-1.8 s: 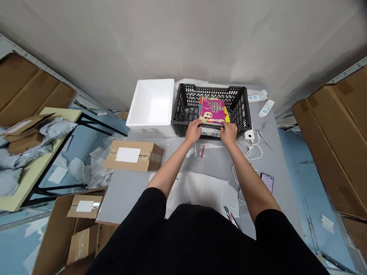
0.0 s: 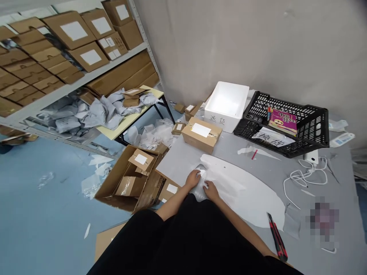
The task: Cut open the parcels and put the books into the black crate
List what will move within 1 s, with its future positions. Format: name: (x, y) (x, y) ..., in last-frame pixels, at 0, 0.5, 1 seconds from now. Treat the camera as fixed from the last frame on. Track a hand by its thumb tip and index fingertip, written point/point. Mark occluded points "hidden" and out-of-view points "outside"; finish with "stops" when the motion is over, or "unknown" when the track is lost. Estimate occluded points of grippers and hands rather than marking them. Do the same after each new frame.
left hand: (200, 175)/(201, 172) (182, 132)/(181, 130) (185, 128)/(188, 128)
right hand: (205, 186)/(203, 181) (220, 147)/(219, 145) (218, 137)/(214, 137)

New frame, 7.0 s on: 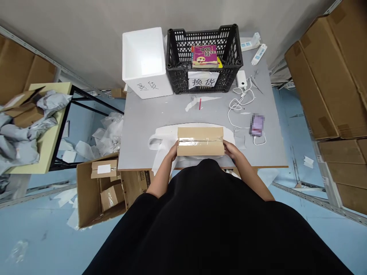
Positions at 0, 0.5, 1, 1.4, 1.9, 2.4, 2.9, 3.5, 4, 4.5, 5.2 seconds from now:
red and black utility knife: hidden (233, 164) (233, 164) (233, 164) (233, 164) (233, 164) (233, 164) (233, 164) (236, 151) (156, 141) (118, 122)

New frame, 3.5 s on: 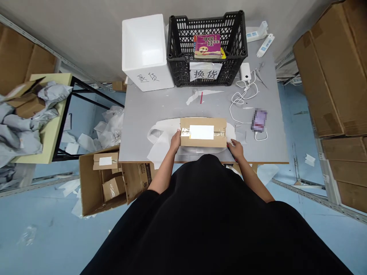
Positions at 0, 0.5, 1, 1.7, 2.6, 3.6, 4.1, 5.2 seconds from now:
red and black utility knife: (233, 144) (236, 142) (138, 113) (98, 97) (149, 107) (249, 123) (264, 119) (258, 142)
left hand: (178, 129)/(184, 132) (190, 136)/(178, 125) (190, 136)/(187, 122) (188, 137)/(185, 122) (187, 139)/(185, 123) (204, 140)/(199, 124) (222, 147)/(218, 126) (223, 145)/(217, 124)
right hand: (229, 143)/(229, 141) (236, 149)/(237, 146) (213, 135)/(201, 127) (198, 131)/(185, 128) (214, 133)/(202, 132) (239, 136)/(236, 127) (234, 137)/(231, 127) (239, 149)/(236, 142)

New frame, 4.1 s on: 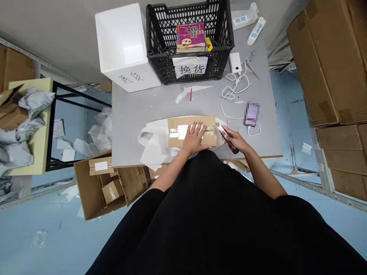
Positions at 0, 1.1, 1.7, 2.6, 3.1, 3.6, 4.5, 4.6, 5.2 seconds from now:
taped cardboard parcel with white labels: (192, 132) (193, 132) (193, 132) (190, 129) (191, 133) (192, 132) (193, 140) stops
red and black utility knife: (227, 138) (235, 152) (224, 142) (211, 147) (196, 152) stops
left hand: (212, 148)/(207, 126) (213, 146)/(205, 124) (168, 140)/(167, 136) (160, 127)/(170, 122) unknown
right hand: (224, 137)/(221, 126) (229, 148)/(228, 141) (228, 145)/(229, 143) (218, 123)/(210, 123) (212, 143)/(208, 138) unknown

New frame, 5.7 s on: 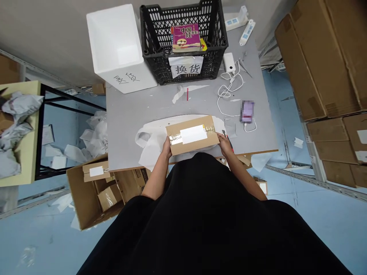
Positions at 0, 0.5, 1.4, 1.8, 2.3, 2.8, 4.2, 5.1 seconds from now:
red and black utility knife: (225, 137) (226, 138) (228, 134) (231, 140) (233, 146) (233, 150) (229, 144) (229, 144)
left hand: (171, 133)/(178, 136) (166, 122)/(168, 122) (213, 145)/(202, 127) (213, 146)/(202, 126) (212, 145)/(201, 126) (211, 147)/(202, 128) (177, 138)/(170, 132) (172, 134)/(172, 133)
right hand: (218, 136)/(215, 135) (224, 141)/(226, 139) (224, 134)/(220, 125) (227, 141)/(222, 131) (228, 145)/(223, 137) (230, 149)/(225, 141) (220, 138)/(215, 133) (217, 144)/(217, 129)

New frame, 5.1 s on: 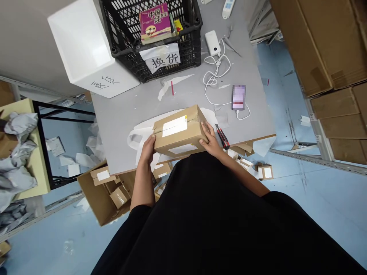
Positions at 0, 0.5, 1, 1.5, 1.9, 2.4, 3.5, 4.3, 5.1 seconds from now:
taped cardboard parcel with white labels: (180, 132) (186, 137) (188, 137) (186, 133) (186, 135) (185, 133) (180, 133) stops
red and black utility knife: (222, 137) (222, 137) (222, 137) (222, 137) (222, 137) (222, 137) (182, 133) (170, 134) (175, 132)
left hand: (156, 135)/(158, 133) (158, 121)/(165, 131) (167, 142)/(169, 138) (164, 146)/(170, 140) (158, 143)/(169, 146) (158, 137)/(167, 145) (168, 144)/(159, 129) stops
right hand: (199, 140)/(200, 123) (201, 122)/(202, 125) (211, 129)/(207, 132) unknown

